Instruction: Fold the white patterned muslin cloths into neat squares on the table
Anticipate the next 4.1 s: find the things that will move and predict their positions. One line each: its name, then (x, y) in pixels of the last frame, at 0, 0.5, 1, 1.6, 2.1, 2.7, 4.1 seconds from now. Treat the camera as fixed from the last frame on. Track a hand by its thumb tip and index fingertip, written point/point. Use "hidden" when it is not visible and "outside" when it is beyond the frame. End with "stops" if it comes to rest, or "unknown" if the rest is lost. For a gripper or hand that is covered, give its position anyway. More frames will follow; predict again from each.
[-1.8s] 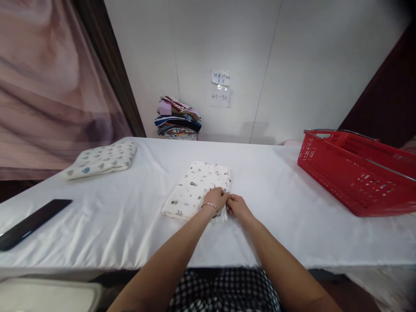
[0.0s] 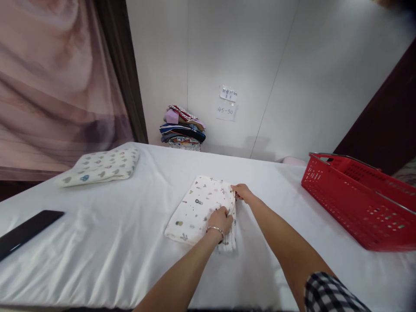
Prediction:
left hand: (229, 216)/(228, 217) (227, 218)/(228, 213) (232, 215)/(229, 215) (234, 191)/(230, 191) (232, 187)/(231, 189) (233, 189)/(233, 191) (230, 199)/(229, 197)
right hand: (231, 188)/(234, 190) (229, 186)/(231, 186) (231, 187)/(231, 184) (234, 187)/(233, 182) (234, 186)/(233, 183) (236, 184)/(235, 181) (235, 184)/(235, 179)

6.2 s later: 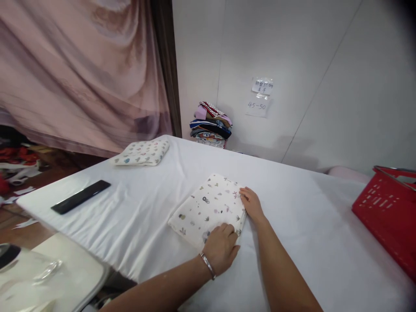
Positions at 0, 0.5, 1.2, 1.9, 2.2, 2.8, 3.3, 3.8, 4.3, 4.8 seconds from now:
white muslin cloth with small prints: (212, 210) (212, 211) (212, 212) (215, 213) (213, 213) (224, 223) (226, 221) (220, 216) (219, 212) (217, 213)
left hand: (240, 249)/(239, 242) (233, 283)/(240, 250) (230, 264)/(232, 233) (193, 206)/(188, 196) (195, 204)/(193, 202) (203, 224)/(203, 226) (206, 197)/(203, 194) (202, 195)/(197, 186) (202, 195)/(198, 187) (195, 205)/(195, 199)
right hand: (242, 196)/(238, 193) (242, 196)/(238, 194) (242, 197)/(239, 194) (244, 228)/(249, 221) (236, 228)/(245, 217) (256, 232)/(266, 220) (247, 212)/(259, 206) (243, 203)/(250, 193) (235, 232)/(233, 220) (237, 233)/(234, 222)

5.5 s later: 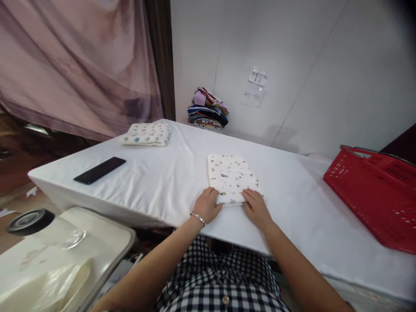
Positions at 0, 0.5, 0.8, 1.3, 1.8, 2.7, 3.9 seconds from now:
left hand: (220, 204)/(220, 195) (220, 203)/(221, 195) (220, 202)/(221, 192) (216, 201)/(215, 188) (217, 203)/(226, 193) (226, 204)/(227, 194) (225, 187)/(226, 182)
right hand: (247, 203)/(242, 193) (260, 200)/(251, 191) (263, 199)/(254, 189) (265, 202)/(254, 190) (271, 196)/(268, 187) (260, 187)/(260, 190) (256, 178)/(256, 183)

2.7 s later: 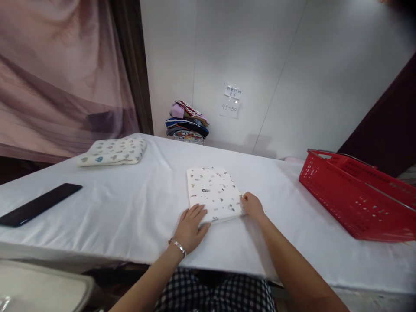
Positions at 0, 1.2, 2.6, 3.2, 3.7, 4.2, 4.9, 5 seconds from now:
left hand: (207, 224)/(208, 211) (206, 204)/(207, 198) (202, 199)/(203, 195) stops
right hand: (243, 197)/(244, 201) (238, 189)/(239, 194) (233, 182)/(234, 186) (230, 177)/(231, 181) (232, 182)/(233, 181) (243, 198)/(243, 200) (247, 208)/(249, 211) (248, 208)/(250, 212)

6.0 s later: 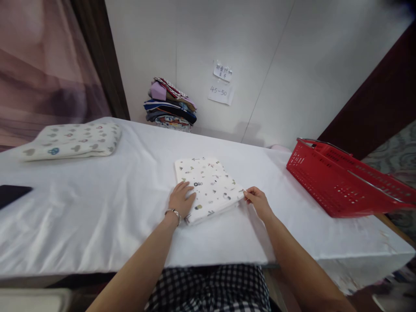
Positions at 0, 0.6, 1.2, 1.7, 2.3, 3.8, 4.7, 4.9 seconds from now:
left hand: (193, 194)/(194, 189) (193, 194)/(194, 190) (190, 193)/(191, 189) (188, 194)/(189, 189) (190, 195)/(191, 191) (190, 197)/(193, 193) (182, 166)/(177, 165) (183, 164)/(177, 164)
right hand: (244, 194)/(246, 196) (239, 195)/(239, 195) (238, 197)/(237, 199) (235, 193)/(237, 199) (240, 193)/(241, 195) (218, 194)/(219, 185) unknown

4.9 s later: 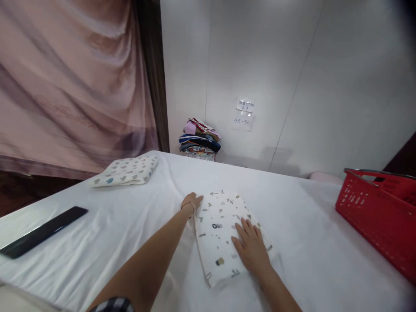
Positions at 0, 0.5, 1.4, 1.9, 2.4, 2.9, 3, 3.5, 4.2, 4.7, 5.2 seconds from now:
white muslin cloth with small prints: (228, 232) (230, 230) (225, 226) (213, 225) (212, 224) (212, 223) (212, 223) (212, 222) (213, 223) (214, 225) (211, 236)
left hand: (202, 196)/(197, 195) (197, 197)/(195, 196) (200, 206)/(194, 195) (224, 212)/(222, 212) (236, 214)/(234, 216) (238, 205)/(234, 204) (237, 202)/(232, 200) (235, 196)/(234, 198) (234, 226)/(236, 217) (195, 275)/(202, 247) (168, 267)/(185, 248)

